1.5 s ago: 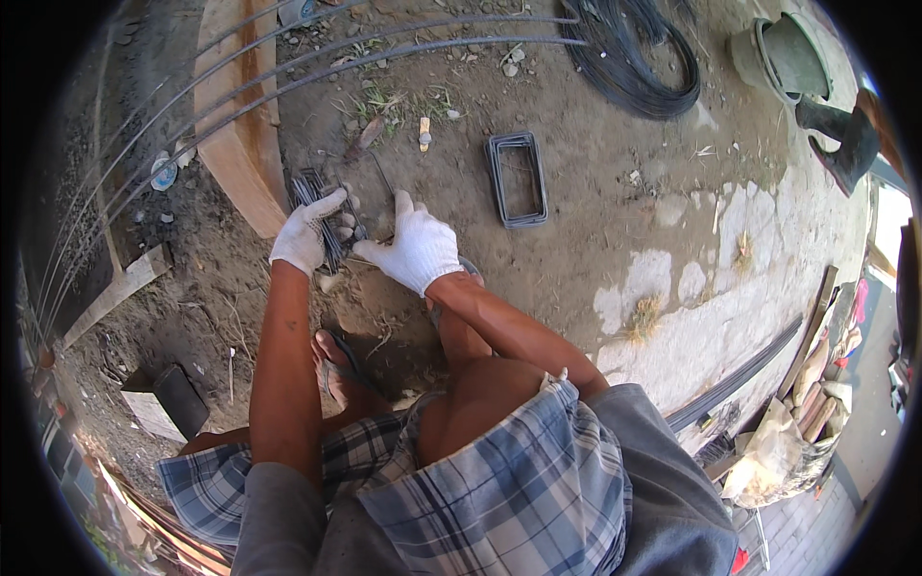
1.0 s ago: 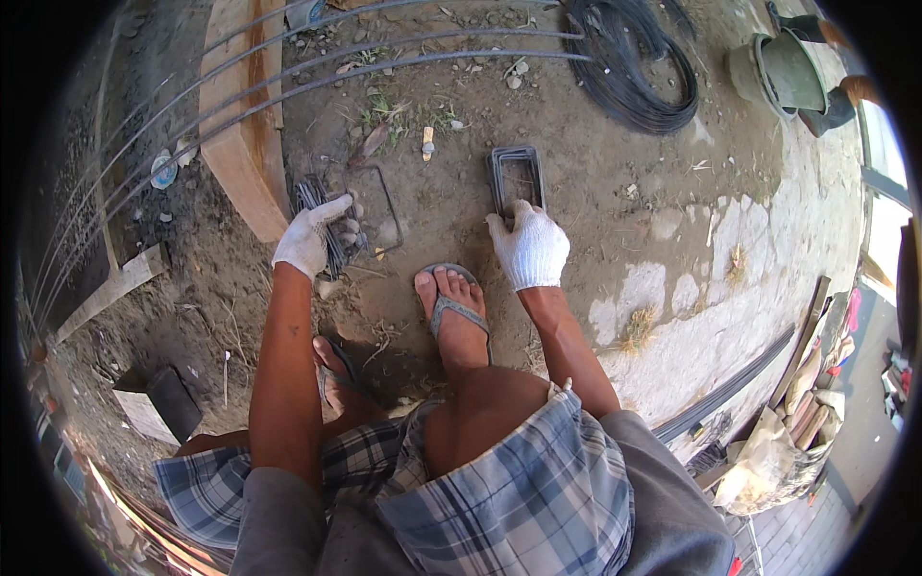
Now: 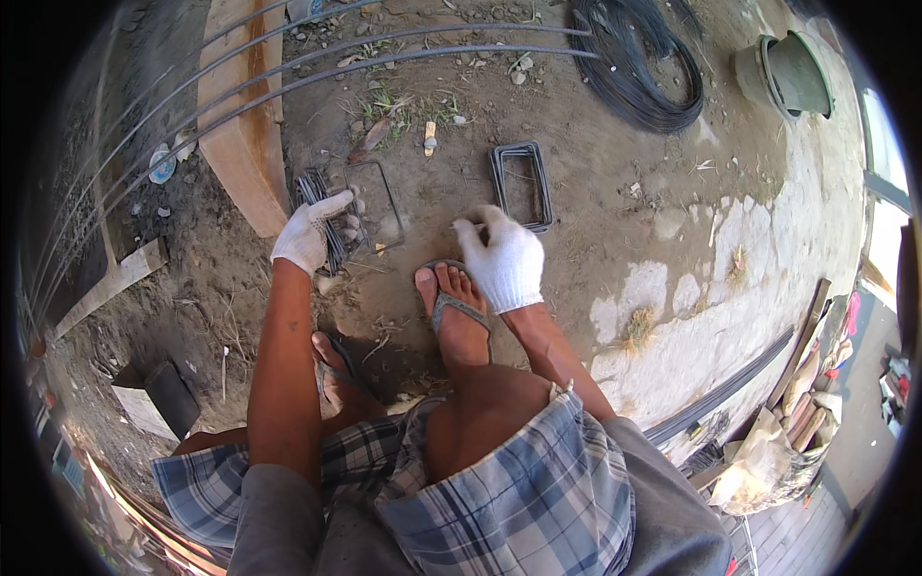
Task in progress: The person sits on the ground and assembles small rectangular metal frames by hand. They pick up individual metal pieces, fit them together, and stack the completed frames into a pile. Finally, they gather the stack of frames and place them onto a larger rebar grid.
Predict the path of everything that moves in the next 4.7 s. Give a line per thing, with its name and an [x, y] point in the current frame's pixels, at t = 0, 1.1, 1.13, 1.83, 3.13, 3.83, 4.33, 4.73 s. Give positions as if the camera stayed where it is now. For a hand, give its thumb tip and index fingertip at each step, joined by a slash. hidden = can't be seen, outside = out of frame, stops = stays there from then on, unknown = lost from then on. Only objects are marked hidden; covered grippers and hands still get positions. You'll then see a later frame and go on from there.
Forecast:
loose bunch of rectangular wire frames: [323, 222] [323, 221] [323, 221] [324, 222] [321, 227] [337, 216] [341, 215] [342, 206]
stack of rectangular wire frames: [520, 187] [520, 187] [520, 187] [520, 187] [491, 172] [510, 183] [501, 183] [500, 183]
rectangular wire frame: [373, 204] [523, 186] [523, 185] [525, 185] hidden hidden hidden hidden
left hand: [342, 193]/[353, 194] [346, 192]/[358, 191] [346, 192]/[359, 191] [346, 191]/[359, 191] [332, 195]/[339, 200] [348, 191]/[354, 197] [361, 190]/[356, 207] [371, 199]/[330, 219]
right hand: [459, 224]/[476, 218] [558, 219]/[545, 218] [558, 218]/[545, 218] [553, 213]/[555, 221] [482, 178]/[498, 163] [539, 199]/[552, 205] [510, 189]/[558, 166] [508, 191]/[550, 162]

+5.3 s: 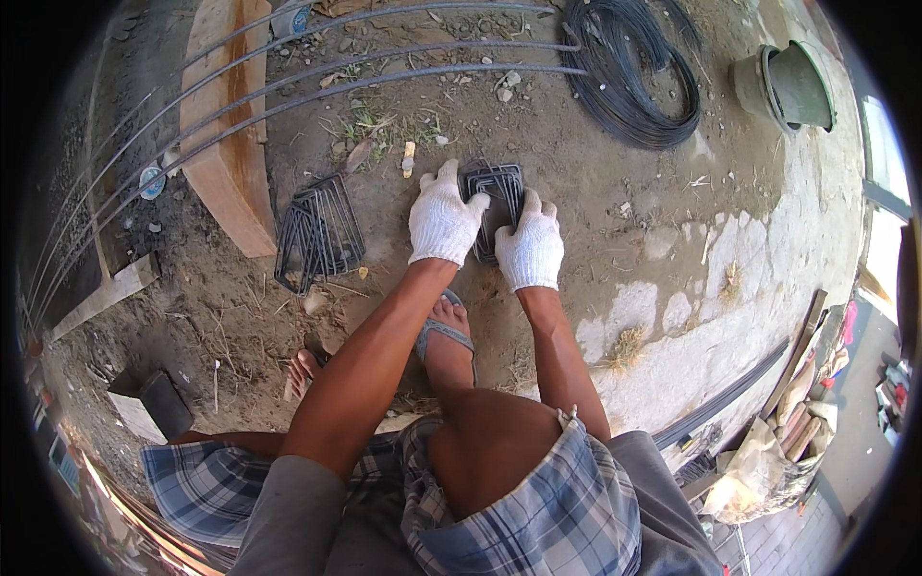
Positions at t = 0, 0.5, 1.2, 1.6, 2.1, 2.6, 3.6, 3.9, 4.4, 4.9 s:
stack of rectangular wire frames: [493, 212] [503, 222] [504, 221] [509, 222] [504, 219] [503, 218] [506, 223] stops
left hand: [482, 197]/[447, 165] [482, 186]/[472, 173] [494, 192]/[474, 180] [498, 193]/[486, 191] [485, 189]/[479, 190] [472, 184]/[465, 183] [482, 218]/[469, 210] [494, 227]/[470, 202] [486, 236]/[473, 200] [491, 246]/[476, 215]
right hand: [512, 228]/[533, 193] [519, 229]/[534, 220] [515, 230]/[536, 220] [537, 224]/[540, 217] [522, 226]/[529, 222] [517, 227]/[529, 228] [525, 231]/[533, 220] [534, 228]/[545, 215] [541, 240]/[546, 227] [541, 240]/[548, 231]

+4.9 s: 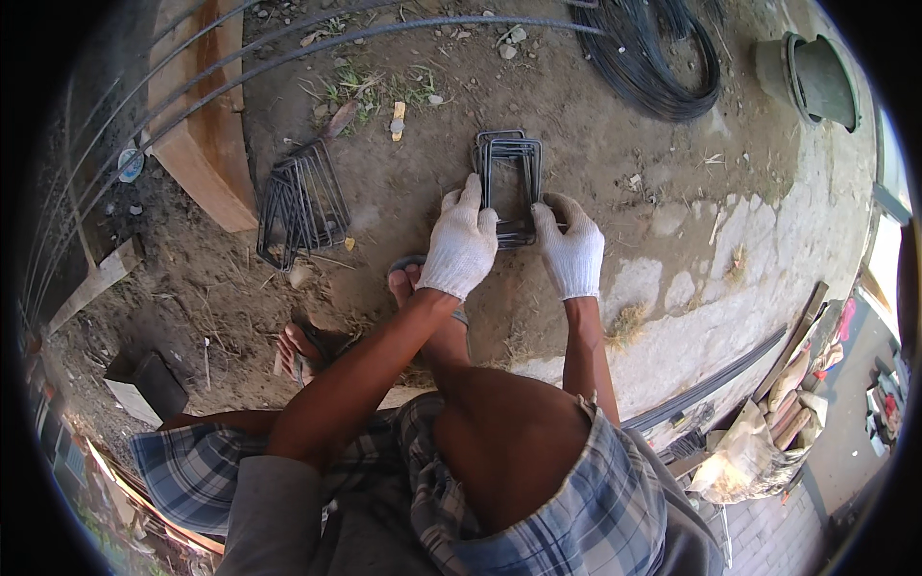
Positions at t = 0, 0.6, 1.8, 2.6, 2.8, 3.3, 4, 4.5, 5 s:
rectangular wire frame: hidden hidden hidden [231, 194] [227, 188] [450, 198] [447, 248] [475, 247] [455, 236]
left hand: [487, 212]/[471, 178] [479, 210]/[478, 186] [309, 224]/[295, 204] [228, 197]/[221, 194] [230, 183]/[226, 179] [425, 187]/[431, 185] [449, 237]/[450, 227] [452, 220]/[455, 221] [466, 209]/[466, 195]
right hand: [541, 207]/[549, 198] [551, 191]/[560, 182] [337, 229]/[355, 226] [357, 218]/[367, 210] [367, 210]/[373, 198] [493, 226]/[472, 214] [497, 233]/[503, 200] [500, 275]/[507, 257] [460, 293]/[471, 256]

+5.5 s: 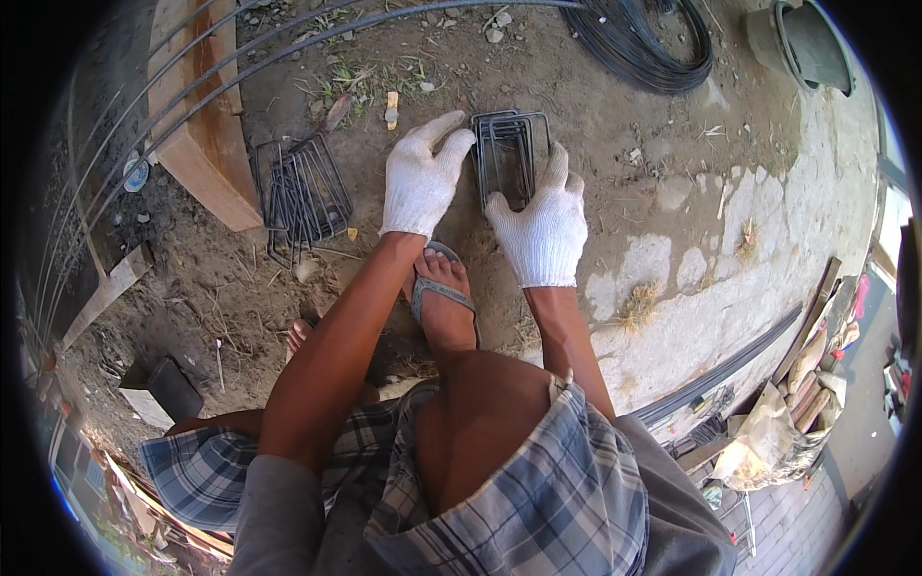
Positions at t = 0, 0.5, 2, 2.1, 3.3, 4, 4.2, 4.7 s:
rectangular wire frame: hidden hidden [281, 140] [297, 146] [471, 216] [502, 170] stops
left hand: [461, 136]/[451, 116] [475, 148]/[465, 124] [262, 151]/[266, 139] [282, 143]/[292, 130] [451, 182]/[452, 174] [480, 203]/[466, 172] [483, 203]/[465, 177] [486, 207]/[472, 178]
right hand: [501, 201]/[559, 149] [487, 196]/[548, 151] [378, 223]/[398, 169] [376, 224]/[395, 169] [508, 214]/[511, 198] [531, 198]/[541, 171] [534, 189]/[539, 163] [538, 191]/[544, 171]

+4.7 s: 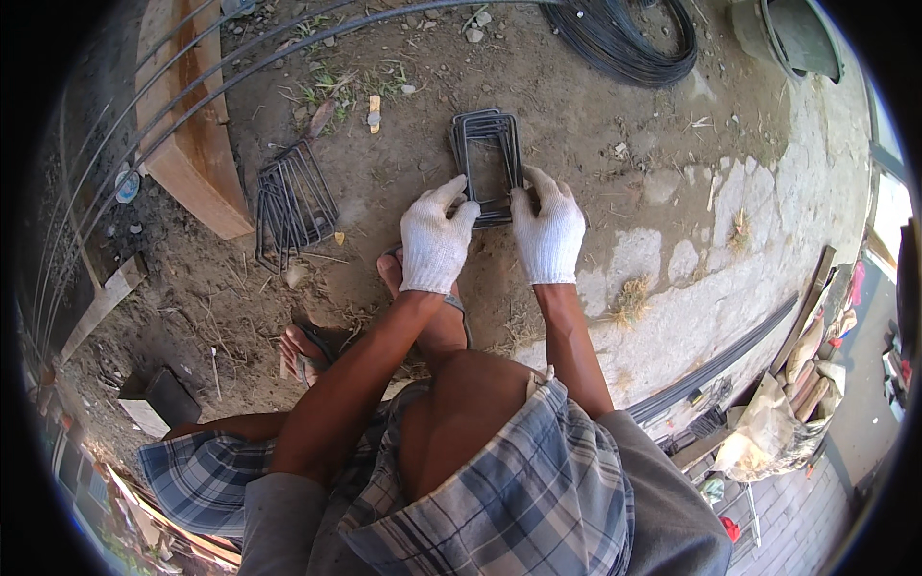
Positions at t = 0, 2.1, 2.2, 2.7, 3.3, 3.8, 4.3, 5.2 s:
rectangular wire frame: hidden [390, 230] [399, 227] [436, 198] [438, 204] [446, 196] [450, 193] [491, 172]
left hand: [473, 207]/[458, 179] [355, 191]/[362, 188] [359, 192]/[365, 190] [396, 162]/[397, 155] [403, 161]/[401, 155] [414, 163]/[408, 151] [417, 153]/[415, 138] [455, 137]/[444, 111]
right hand: [525, 189]/[530, 169] [449, 237]/[437, 228] [452, 239]/[439, 231] [471, 241]/[467, 227] [469, 248]/[470, 234] [477, 237]/[485, 217] [483, 227]/[489, 209] [518, 202]/[527, 188]

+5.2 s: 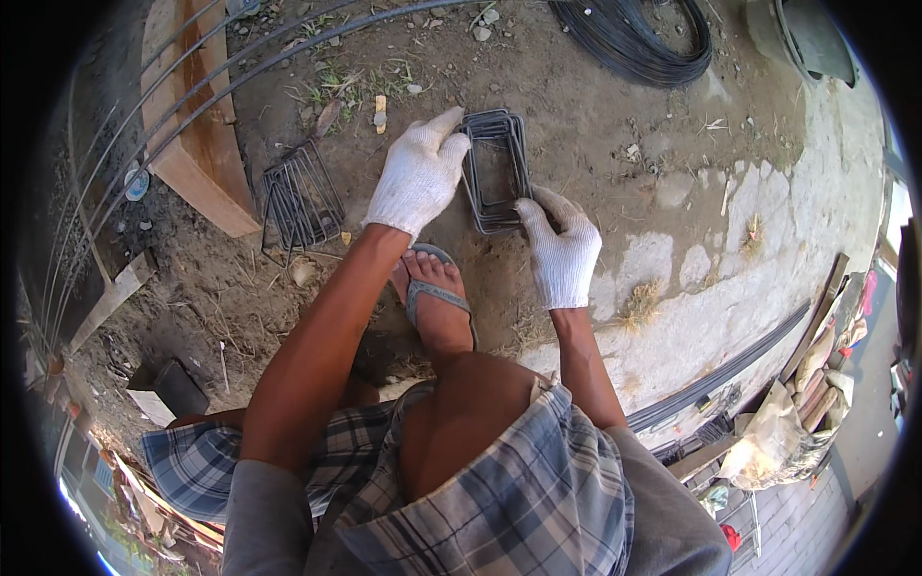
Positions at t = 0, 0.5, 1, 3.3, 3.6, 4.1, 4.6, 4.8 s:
rectangular wire frame: hidden hidden hidden [441, 183] [446, 190] [417, 187] [481, 186] [501, 156]
left hand: [459, 137]/[449, 111] [473, 126]/[464, 108] [449, 131]/[435, 113] [385, 186]/[407, 187] [392, 197]/[413, 194] [416, 194]/[453, 206] [470, 187]/[466, 173] [481, 160]/[466, 142]
right hand: [524, 204]/[534, 190] [523, 189]/[536, 181] [524, 189]/[545, 177] [478, 201]/[486, 180] [502, 185]/[491, 167] [423, 248]/[435, 221] [517, 218]/[519, 211] [526, 196]/[536, 187]

